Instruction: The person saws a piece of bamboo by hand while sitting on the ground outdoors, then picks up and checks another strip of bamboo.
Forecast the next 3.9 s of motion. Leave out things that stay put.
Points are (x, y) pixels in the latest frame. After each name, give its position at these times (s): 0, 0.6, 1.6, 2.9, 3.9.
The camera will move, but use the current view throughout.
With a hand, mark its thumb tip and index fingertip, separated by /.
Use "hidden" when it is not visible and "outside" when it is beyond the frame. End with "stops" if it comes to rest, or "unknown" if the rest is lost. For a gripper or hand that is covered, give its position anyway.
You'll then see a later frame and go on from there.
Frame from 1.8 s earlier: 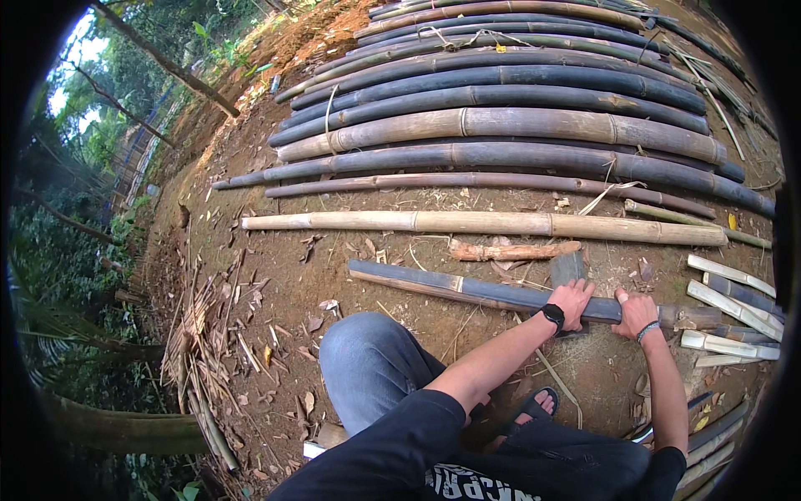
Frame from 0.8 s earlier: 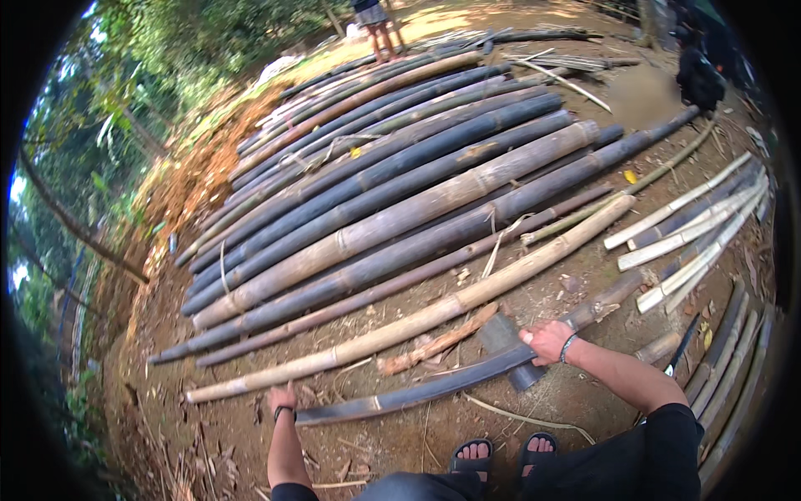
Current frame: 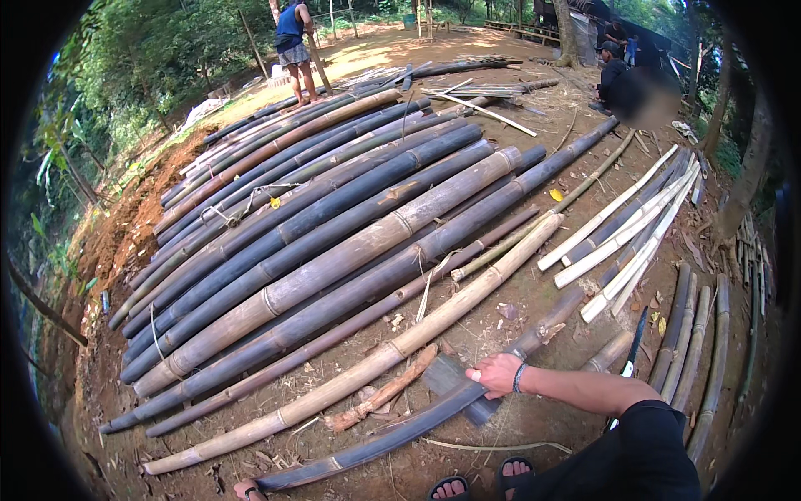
hand saw with black and white handle: (630, 363) (630, 363) (630, 363) (655, 360) (641, 344)
left hand: (244, 477)/(243, 487) (246, 448)/(223, 449) (461, 398)/(433, 381) (464, 398)/(442, 380) (471, 397)/(449, 378)
right hand: (489, 395)/(475, 375) (489, 394)/(474, 374) (468, 396)/(445, 365) (643, 396)/(643, 395) (661, 351)/(637, 389)

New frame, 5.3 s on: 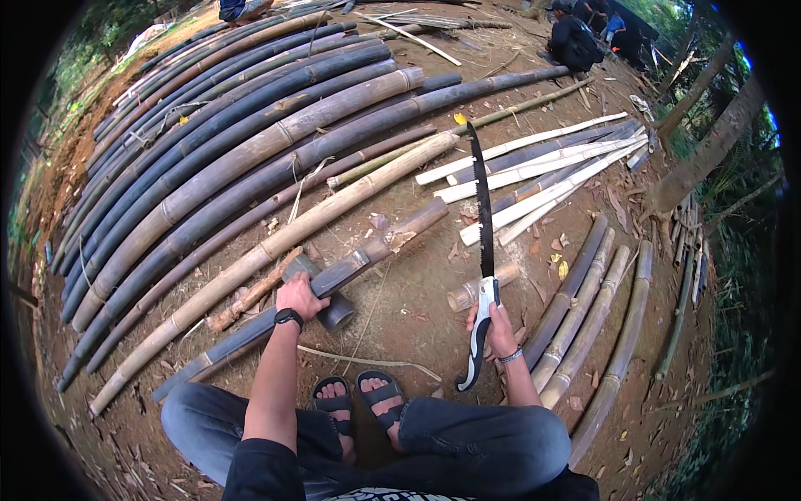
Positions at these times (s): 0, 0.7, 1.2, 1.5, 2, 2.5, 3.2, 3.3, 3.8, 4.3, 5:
hand saw with black and white handle: (488, 283) (522, 289) (496, 290) (435, 299) (405, 307) (399, 303) (399, 298) (392, 287) (401, 299) stops
right hand: (495, 299)/(475, 305) (530, 289)/(513, 292) (486, 305)/(496, 298) (430, 308)/(445, 299) (402, 319)/(415, 306) (397, 313)/(410, 302) (397, 311)/(411, 301) (392, 299)/(406, 288) (399, 310)/(413, 300) stops

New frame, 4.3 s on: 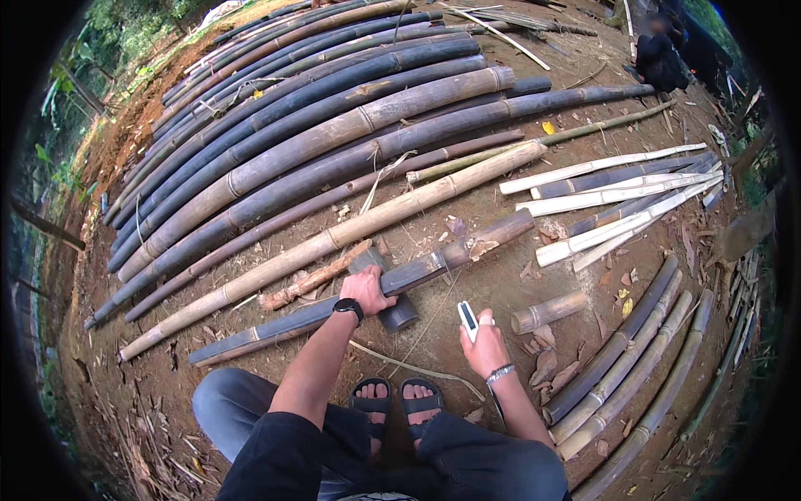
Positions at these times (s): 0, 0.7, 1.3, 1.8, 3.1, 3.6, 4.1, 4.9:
hand saw with black and white handle: (466, 313) (464, 313) (463, 307) (469, 320) (570, 348) (568, 362) (562, 359) (554, 360)
right hand: (463, 327)/(479, 319) (464, 325)/(481, 315) (461, 325)/(478, 314) (466, 332)/(482, 323) (576, 351)/(567, 353) (576, 357)/(566, 361) (573, 354)/(567, 350) (564, 357)/(559, 355)

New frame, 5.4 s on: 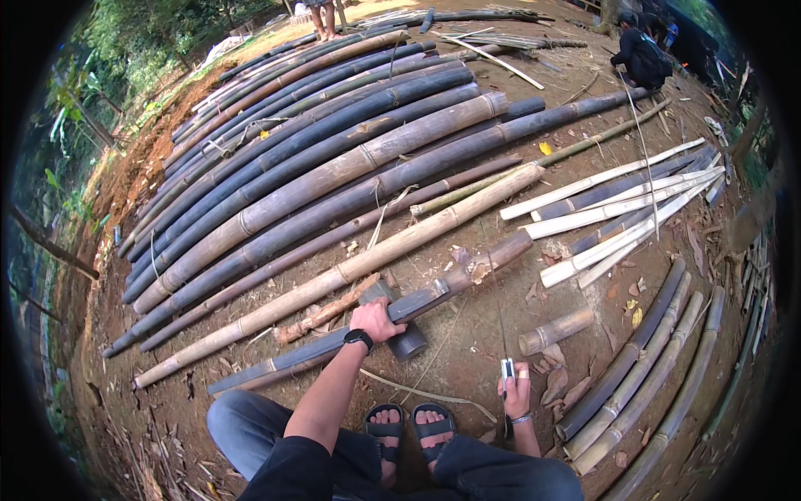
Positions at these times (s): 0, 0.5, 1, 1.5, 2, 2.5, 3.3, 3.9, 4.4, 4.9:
hand saw with black and white handle: (507, 368) (484, 363) (482, 355) (479, 339) (481, 348) (477, 352) (564, 363) (565, 373) stops
narrow dark bamboo strip with pale inside: (332, 341) (329, 344) (328, 344) (331, 343) (329, 343) (323, 345) (341, 325) (406, 296) (344, 335) (337, 337)
left hand: (405, 328)/(387, 307) (404, 328)/(387, 306) (403, 328)/(386, 306) (404, 327)/(387, 306) (404, 328)/(387, 306) (403, 328)/(386, 305) (401, 329)/(374, 274) (425, 317)/(400, 264) (433, 315)/(408, 275) (426, 313)/(408, 286)
right hand: (508, 377)/(509, 371) (478, 382)/(492, 372) (484, 386)/(501, 367) (491, 376)/(503, 356) (489, 382)/(502, 362) (485, 386)/(497, 369) (545, 389)/(569, 375) (536, 391)/(561, 387) (539, 396)/(556, 397) (545, 392)/(552, 395)

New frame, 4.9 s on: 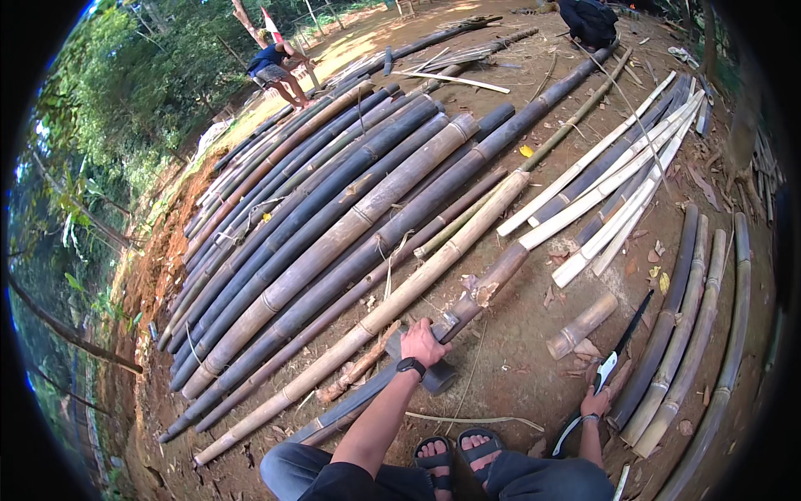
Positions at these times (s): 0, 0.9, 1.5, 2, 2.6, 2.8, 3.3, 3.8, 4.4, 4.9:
hand saw with black and white handle: (607, 366) (649, 361) (503, 361) (523, 336) (318, 473) (338, 488) (424, 437) (512, 347) (492, 355) (488, 347)
narrow dark bamboo strip with pale inside: (373, 386) (380, 373) (369, 384) (367, 390) (379, 385) (374, 389) (391, 381) (369, 386) stops
wide brown split bamboo piece: (491, 283) (500, 293) (501, 285) (506, 278) (503, 276) (502, 273) (502, 276) stops
right hand: (593, 388)/(601, 389) (631, 382)/(643, 370) (514, 388)/(520, 359) (531, 370)/(541, 336) (216, 497)/(196, 459) (197, 497)/(179, 462) (226, 442)/(220, 409) (517, 371)/(530, 353) (504, 380)/(514, 362) (502, 376)/(511, 357)

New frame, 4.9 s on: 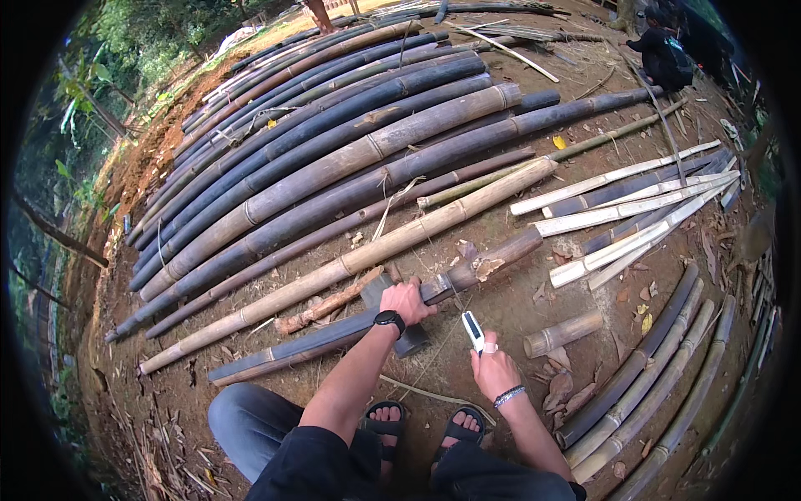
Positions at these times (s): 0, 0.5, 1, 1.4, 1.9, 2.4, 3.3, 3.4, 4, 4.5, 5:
hand saw with black and white handle: (471, 324) (602, 346) (595, 363) stops
narrow dark bamboo strip with pale inside: (338, 331) (338, 332) (348, 379) (348, 379) (348, 379) (357, 379) (335, 399) (348, 393) (331, 360) (268, 347) (290, 346)
wide brown split bamboo piece: (496, 258) (497, 266) (393, 329) stops
left hand: (434, 308)/(413, 290) (440, 321)/(410, 260) (253, 335)/(229, 336) (271, 381)/(249, 385) (339, 412)/(323, 390) (338, 395)/(329, 376) (313, 411)/(310, 397) (310, 420)/(307, 407) (312, 413)/(305, 399) (301, 374)/(277, 358) (226, 377)/(217, 389)
right hand: (476, 359)/(490, 342) (586, 363)/(601, 357) (580, 372)/(600, 363) (458, 376)/(473, 353) (463, 394)/(466, 376) (467, 357)/(460, 341) (463, 380)/(476, 358) (468, 386)/(479, 362) (476, 359)/(468, 339) (476, 307)/(464, 288) (472, 306)/(460, 287)

